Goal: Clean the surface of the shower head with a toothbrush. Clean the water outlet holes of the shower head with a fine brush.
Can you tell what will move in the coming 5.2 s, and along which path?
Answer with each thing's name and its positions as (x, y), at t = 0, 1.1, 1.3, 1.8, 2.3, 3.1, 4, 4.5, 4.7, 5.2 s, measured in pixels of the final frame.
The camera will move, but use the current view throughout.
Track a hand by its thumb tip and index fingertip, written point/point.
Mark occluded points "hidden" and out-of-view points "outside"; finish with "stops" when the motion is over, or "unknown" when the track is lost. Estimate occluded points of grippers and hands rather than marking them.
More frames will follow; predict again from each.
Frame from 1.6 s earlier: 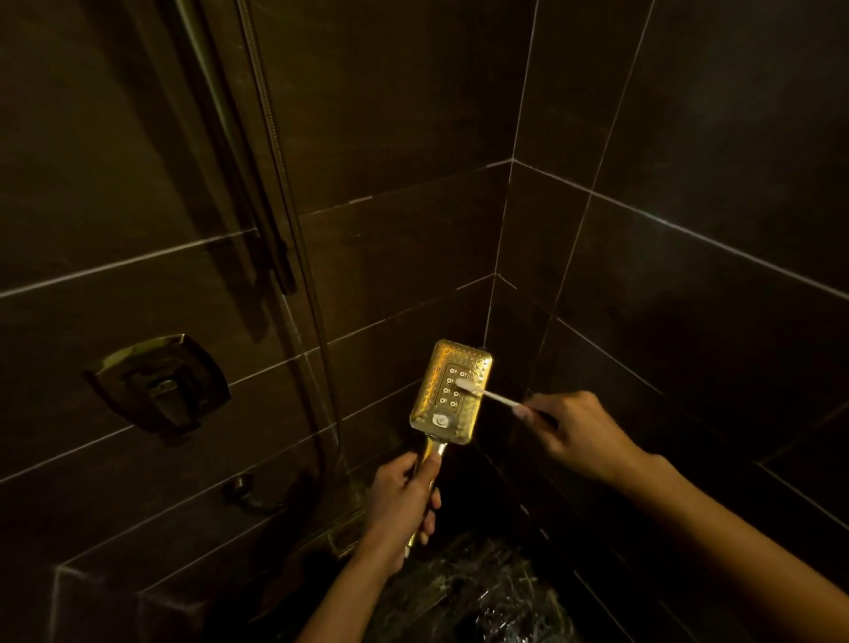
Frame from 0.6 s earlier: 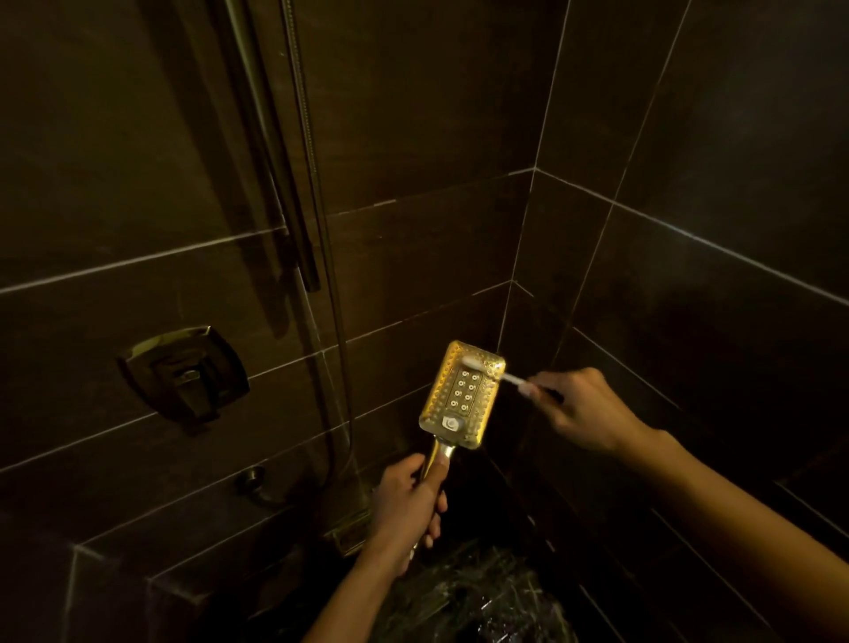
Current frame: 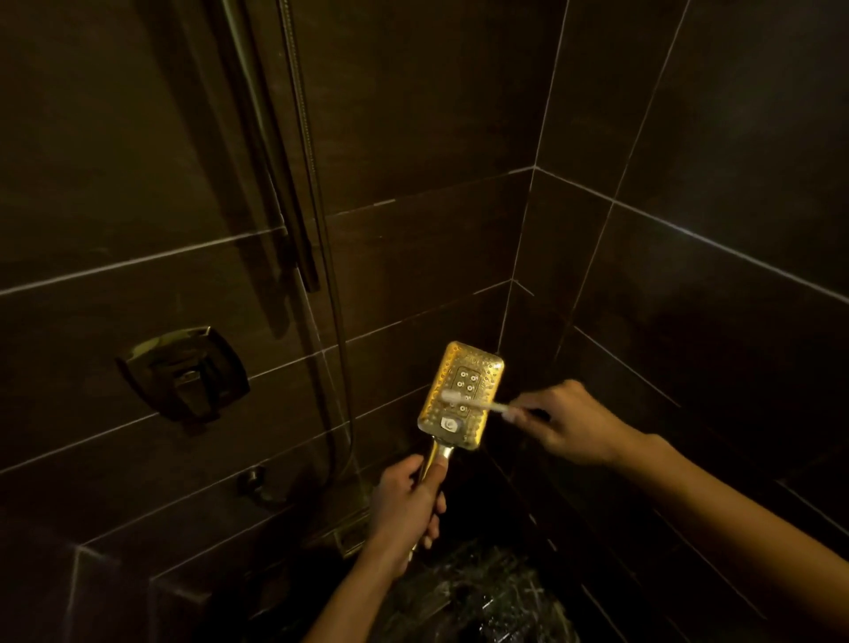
gold rectangular shower head: (458, 410) (456, 401) (484, 396) (627, 409) (666, 427) (594, 294) (472, 18) (476, 42) (479, 37) (466, 83)
white toothbrush: (494, 407) (520, 363) (613, 362) outside outside outside hidden hidden hidden hidden
flexible metal shower hose: (330, 278) (330, 278) (330, 278) (330, 278) (330, 278) (330, 278) (330, 278) (316, 186) (309, 176) (336, 263)
left hand: (444, 455)/(447, 479) (444, 449)/(444, 475) (473, 445)/(475, 470) (617, 462)/(615, 491) (658, 480)/(661, 506) (577, 377)/(585, 384) (322, 24)/outside outside outside (335, 62)/(347, 76)
right hand: (506, 413)/(503, 423) (535, 382)/(531, 395) (626, 386)/(612, 384) outside outside (572, 351)/(560, 370) (445, 93)/(434, 97) (449, 115)/(439, 110) (454, 110)/(443, 101) (447, 151)/(437, 148)

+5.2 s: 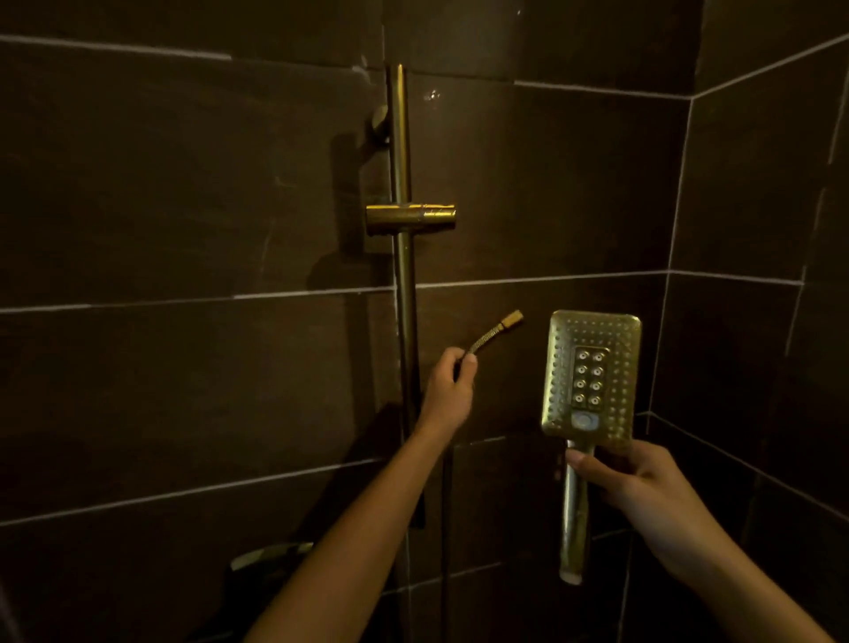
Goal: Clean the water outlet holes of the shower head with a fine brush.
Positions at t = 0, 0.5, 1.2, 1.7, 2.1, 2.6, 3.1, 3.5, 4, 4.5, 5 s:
gold rectangular shower head: (588, 398) (495, 516) (499, 567) (468, 579) (499, 621) outside outside outside outside outside outside
flexible metal shower hose: (447, 517) outside outside outside outside outside outside outside outside outside outside
left hand: (472, 355)/(480, 365) (368, 630)/outside outside outside outside outside (519, 615)/(514, 612) (525, 607)/(520, 610) (543, 602)/(536, 597) (530, 598)/(526, 607) (519, 610)/(512, 605)
right hand: (571, 452)/(560, 446) (476, 588)/(476, 557) (475, 633)/(471, 625) (433, 637)/(457, 642) outside outside outside outside outside outside outside

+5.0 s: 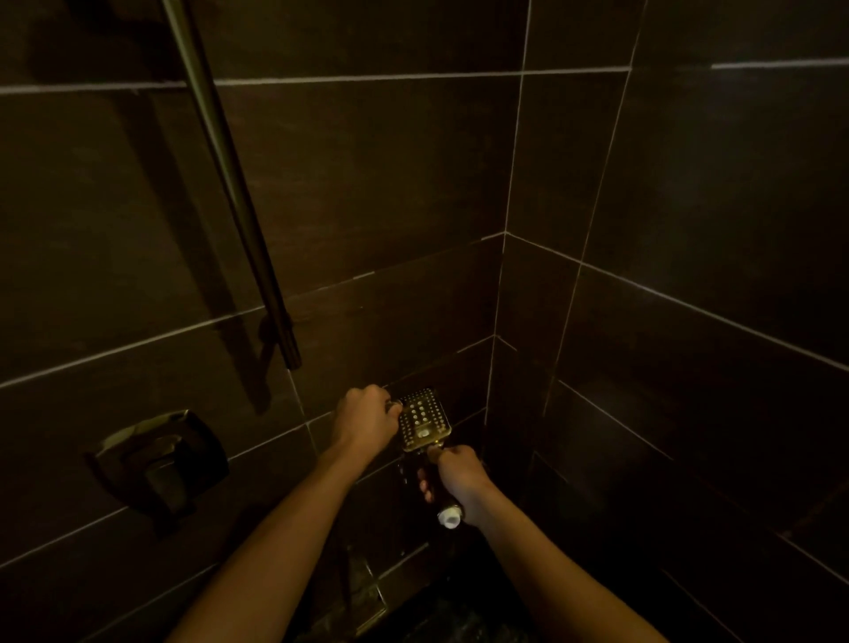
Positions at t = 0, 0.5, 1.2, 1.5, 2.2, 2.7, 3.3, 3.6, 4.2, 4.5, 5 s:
gold rectangular shower head: (424, 427) (435, 425) (421, 422) (418, 420) (423, 424) (429, 420) (428, 416) (415, 416) (398, 375) (371, 364) (361, 327)
flexible metal shower hose: (346, 550) (370, 541) (347, 545) (356, 547) (349, 561) (381, 551) (355, 540) (348, 533) (216, 594) (166, 626) (156, 629)
metal faucet lever: (168, 487) (168, 487) (168, 487) (168, 487) (168, 487) (168, 487) (168, 487) (168, 487) (168, 487) (157, 473) (165, 480)
left hand: (396, 404)/(391, 403) (407, 397)/(405, 405) (386, 404)/(384, 416) (391, 404)/(391, 412) (395, 430)/(393, 443) (418, 407)/(416, 420) (394, 405)/(390, 403) (373, 406)/(372, 417) (243, 476)/(246, 489) (194, 483)/(196, 495) (193, 487)/(198, 494)
right hand: (432, 452)/(422, 462) (442, 448)/(432, 458) (430, 444)/(418, 457) (426, 443)/(414, 457) (429, 452)/(415, 460) (436, 443)/(423, 458) (434, 441)/(423, 454) (424, 440)/(411, 454) (397, 407)/(388, 413) (372, 398)/(361, 397) (355, 365)/(346, 358)

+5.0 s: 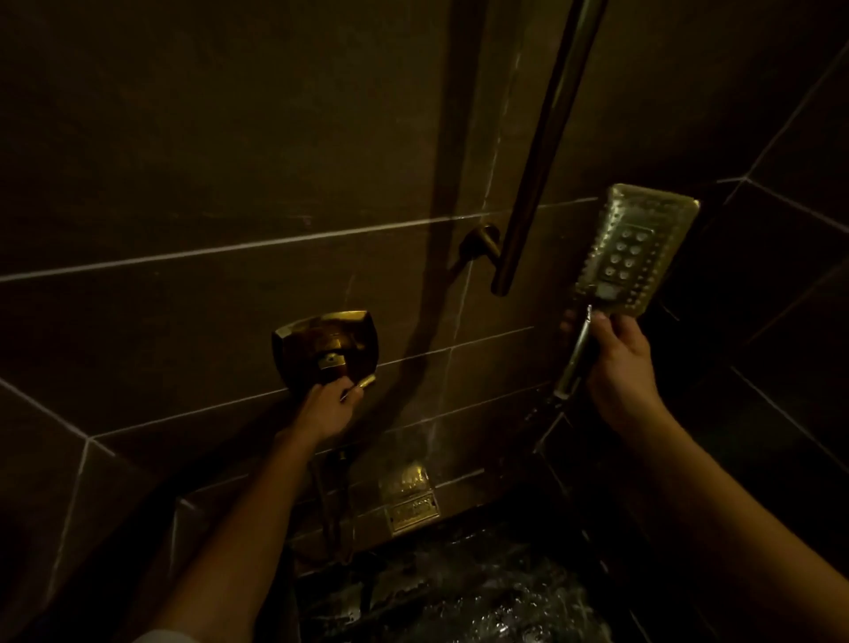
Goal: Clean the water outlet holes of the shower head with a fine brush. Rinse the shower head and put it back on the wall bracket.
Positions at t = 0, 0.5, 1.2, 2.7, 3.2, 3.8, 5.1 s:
gold rectangular shower head: (621, 269) (684, 216) (771, 214) (847, 198) outside outside (833, 213)
flexible metal shower hose: (325, 510) (378, 501) (616, 553) (683, 548) (694, 543) (702, 556) (698, 563)
left hand: (357, 388)/(355, 394) (408, 385)/(408, 399) (666, 412)/(666, 408) (736, 424)/(746, 427) (742, 430)/(739, 427) (746, 442)/(745, 440) (739, 441)/(747, 443)
right hand: (595, 312)/(587, 301) (663, 268)/(648, 256) (740, 280)/(722, 262) (839, 301)/(787, 283) (779, 309)/(772, 313) (813, 327)/(783, 314) (804, 335)/(793, 285)

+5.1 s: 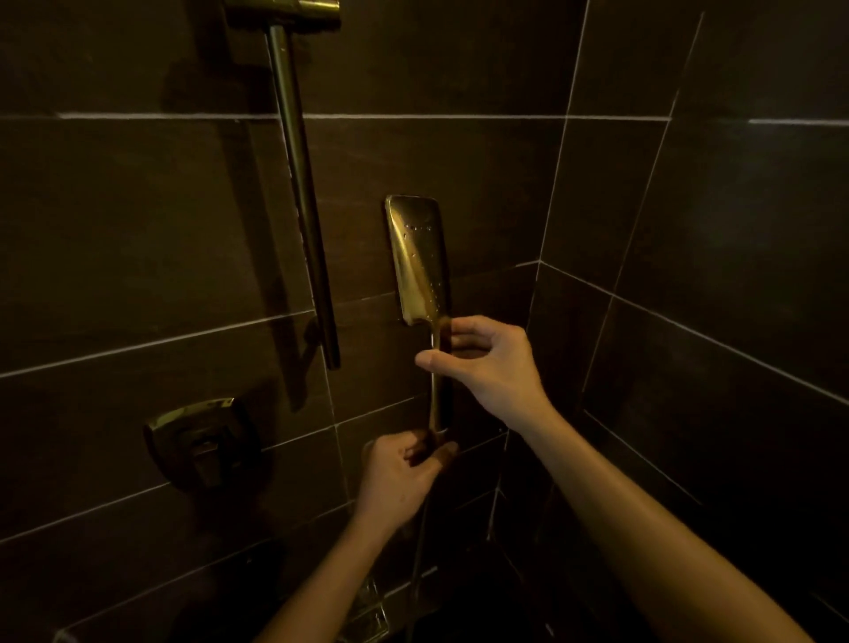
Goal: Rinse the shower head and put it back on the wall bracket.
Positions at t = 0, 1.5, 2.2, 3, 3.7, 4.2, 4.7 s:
gold rectangular shower head: (423, 282) (455, 312) (427, 314) (459, 293) (453, 297) (422, 303) (456, 288)
flexible metal shower hose: (421, 550) (424, 576) (417, 576) (423, 570) (434, 562) (429, 566) (412, 562)
left hand: (453, 447)/(454, 447) (451, 490)/(455, 488) (457, 483)/(453, 486) (455, 465)/(451, 459) (458, 469)/(460, 469) (462, 471)/(451, 486) (445, 459)/(442, 451)
right hand: (424, 357)/(433, 328) (434, 385)/(417, 368) (436, 400)/(430, 369) (430, 374)/(425, 358) (436, 372)/(428, 347) (433, 401)/(436, 364) (421, 372)/(426, 363)

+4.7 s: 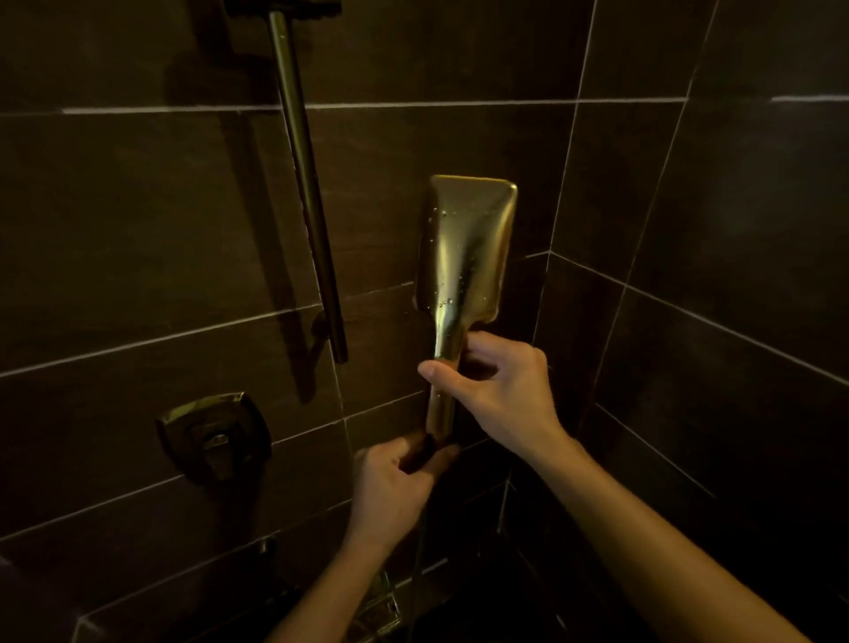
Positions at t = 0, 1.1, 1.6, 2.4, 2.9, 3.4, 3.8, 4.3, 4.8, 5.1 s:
gold rectangular shower head: (462, 280) (446, 303) (401, 331) (463, 382) (498, 420) (503, 427) (518, 425) (501, 449) (505, 428) (504, 446)
flexible metal shower hose: (419, 557) (425, 594) (403, 607) (409, 568) (407, 592) (404, 634) (410, 637) outside outside (413, 635)
left hand: (453, 453)/(449, 446) (481, 493)/(493, 521) (432, 491)/(438, 479) (230, 461)/(203, 459) (231, 478)/(216, 466) (226, 487)/(216, 478) (234, 484)/(220, 476) (233, 484)/(221, 476) (236, 474)/(228, 473) (233, 470)/(232, 470)
right hand: (426, 366)/(432, 356) (395, 371)/(430, 399) (378, 386)/(388, 401) (451, 408)/(452, 414) (477, 449)/(485, 452) (485, 456)/(490, 464) (496, 455)/(505, 461) (487, 476)/(499, 488) (486, 460)/(495, 465) (486, 475)/(498, 489)

